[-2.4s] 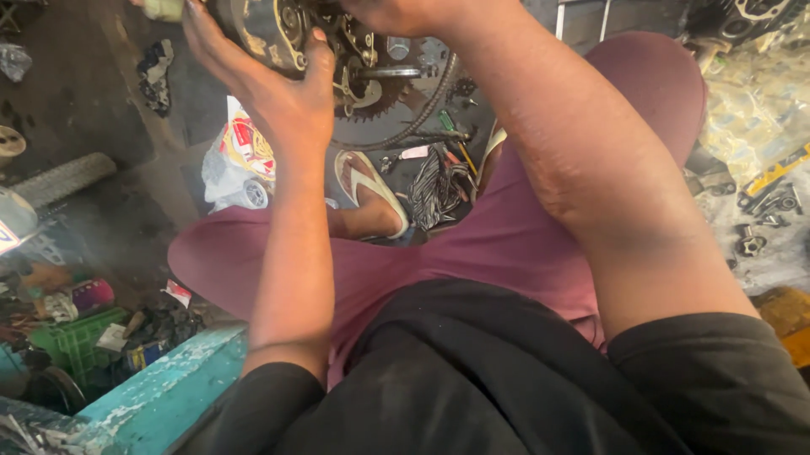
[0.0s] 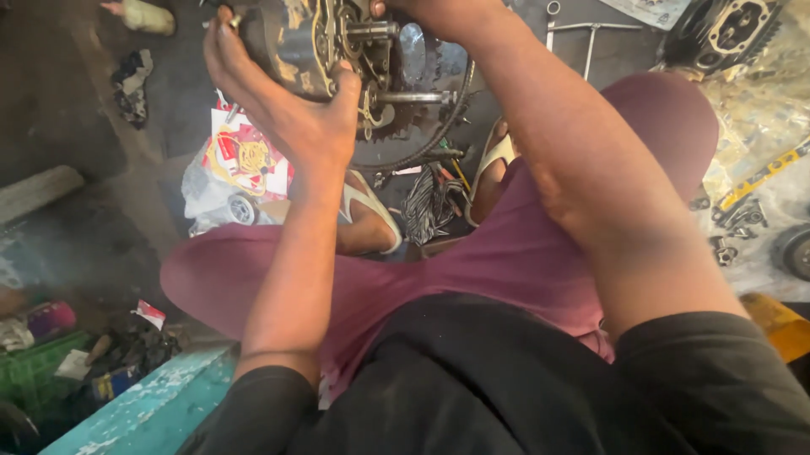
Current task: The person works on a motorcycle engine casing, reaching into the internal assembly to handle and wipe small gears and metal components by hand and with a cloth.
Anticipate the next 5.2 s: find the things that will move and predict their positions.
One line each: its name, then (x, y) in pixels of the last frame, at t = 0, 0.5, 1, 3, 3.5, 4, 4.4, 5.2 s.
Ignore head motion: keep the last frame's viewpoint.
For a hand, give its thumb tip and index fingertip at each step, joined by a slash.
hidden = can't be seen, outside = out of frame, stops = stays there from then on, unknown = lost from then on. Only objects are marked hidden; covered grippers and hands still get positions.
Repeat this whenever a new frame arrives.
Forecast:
motorcycle engine casing: (327, 48) (326, 61) outside hidden hidden outside outside outside
left hand: (341, 64)/(226, 24) (383, 92)/(267, 56) (465, 126)/(331, 99) unknown

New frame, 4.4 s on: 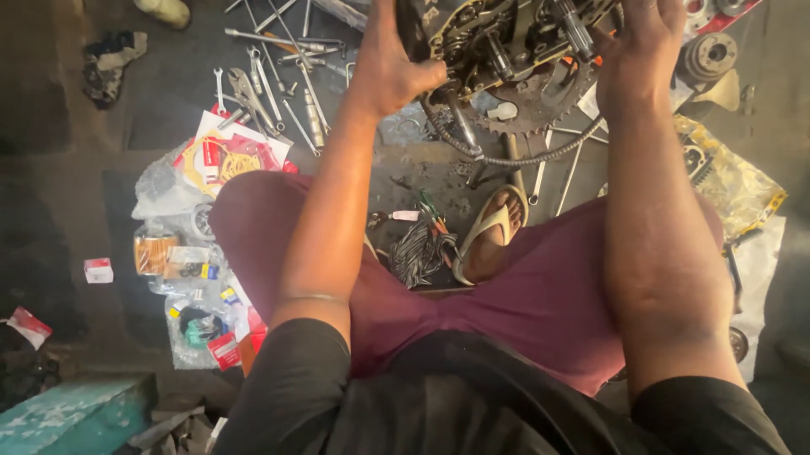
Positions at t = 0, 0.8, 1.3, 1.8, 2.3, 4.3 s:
motorcycle engine casing: (500, 38) (492, 38) (487, 64) (479, 68) (466, 65) (448, 70)
left hand: (438, 69)/outside (449, 71)/outside (453, 88)/(441, 0) (459, 87)/(438, 13) (456, 89)/(438, 35) unknown
right hand: (595, 15)/outside (495, 63)/(515, 65) (524, 86)/(546, 80) (503, 109)/(498, 138) (485, 74)/(502, 81) (480, 90)/(480, 86)

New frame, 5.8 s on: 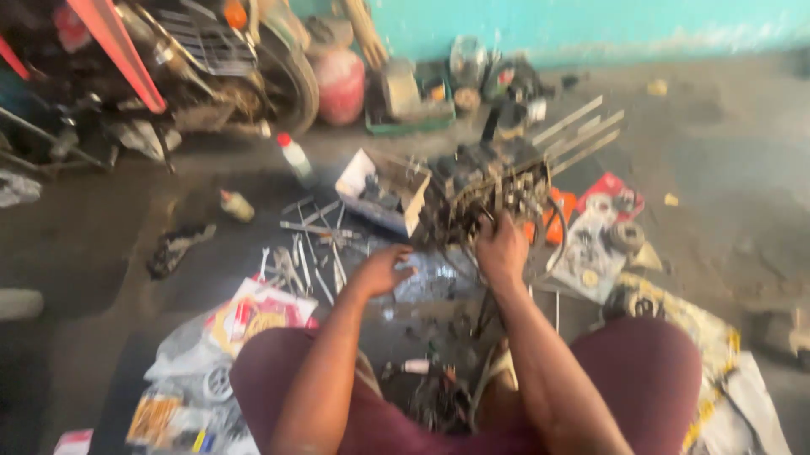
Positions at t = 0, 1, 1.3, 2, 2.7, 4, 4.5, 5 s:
motorcycle engine casing: (487, 190) (448, 266) stops
black and white striped cloth: (437, 394) (412, 411) (424, 372) (488, 381) outside outside (697, 440) (669, 417)
left hand: (417, 280)/(408, 254) (420, 375)/(416, 379) (410, 349)/(424, 343) (494, 379)/(502, 344) outside/(576, 432) (624, 397)/(598, 348) (578, 347)/(562, 313) (589, 365)/(577, 331)
right hand: (485, 220)/(487, 215) (503, 342)/(498, 331) (429, 374)/(426, 354) (562, 424)/(495, 365) outside outside outside outside

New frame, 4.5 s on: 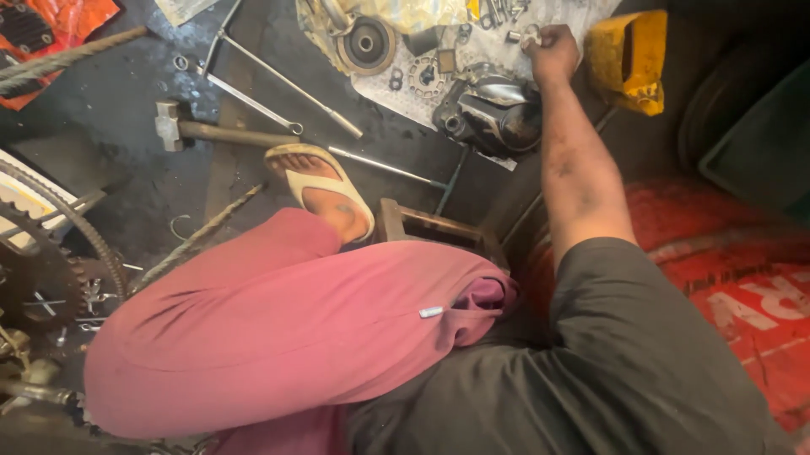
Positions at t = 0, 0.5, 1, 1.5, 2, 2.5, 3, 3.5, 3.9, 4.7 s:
small round metal plate: (529, 39) (525, 37) (279, 365) outside outside outside hidden hidden hidden outside
left hand: (98, 345)/(32, 317) (148, 325)/(86, 295) (263, 425)/(233, 367) outside outside outside outside outside/(89, 443) outside/(99, 439) outside/(163, 452)
right hand: (525, 37)/(543, 28) (522, 38)/(537, 23) (310, 349)/(304, 318) outside outside outside outside outside outside outside

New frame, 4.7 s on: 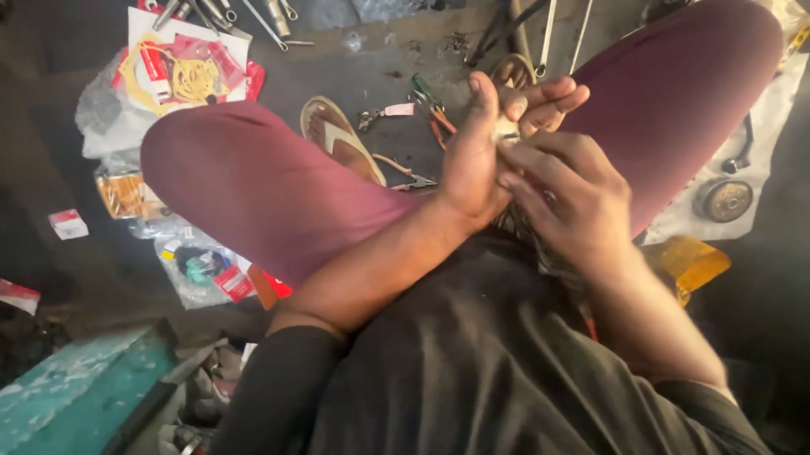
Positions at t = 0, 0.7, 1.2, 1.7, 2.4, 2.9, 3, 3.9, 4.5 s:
black and white striped cloth: (532, 234) (532, 234) (532, 234) (532, 234) (532, 234) (532, 234) (532, 234) (566, 246) (610, 212)
small round metal plate: (505, 131) (529, 102) (521, 112) (527, 117) (544, 121) (536, 120) (532, 121) (530, 121) (510, 116)
left hand: (466, 80)/(527, 114) (512, 128)/(517, 105) (509, 133)/(509, 106) (515, 130)/(518, 101) (520, 136)/(532, 114) (516, 140)/(524, 119) (513, 140)/(520, 119) (514, 100)/(529, 100) (506, 111)/(514, 84)
right hand: (520, 175)/(520, 149) (532, 124)/(546, 99) (526, 117)/(551, 115) (541, 127)/(557, 117) (562, 138)/(560, 125) (551, 136)/(549, 129) (543, 137)/(544, 130) (581, 242)/(589, 231) (632, 180)/(632, 163)

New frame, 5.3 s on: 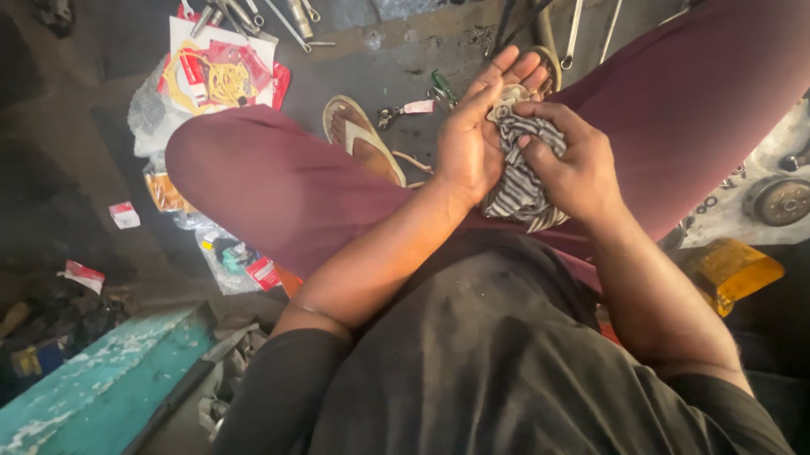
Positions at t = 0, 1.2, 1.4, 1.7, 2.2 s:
black and white striped cloth: (525, 164) (489, 125) (524, 78) (515, 92) (529, 38)
small round metal plate: (513, 97) (515, 67) stops
star-shaped metal plate: hidden hidden (503, 117) (502, 135) (506, 117)
left hand: (490, 81)/(513, 51) (423, 42)/(519, 13) (439, 46)/(533, 20) (449, 56)/(538, 26) (451, 54)/(522, 26)
right hand: (525, 141)/(521, 106) (497, 143)/(488, 121) (532, 101)/(531, 74) (525, 113)/(520, 84) (528, 80)/(530, 50)

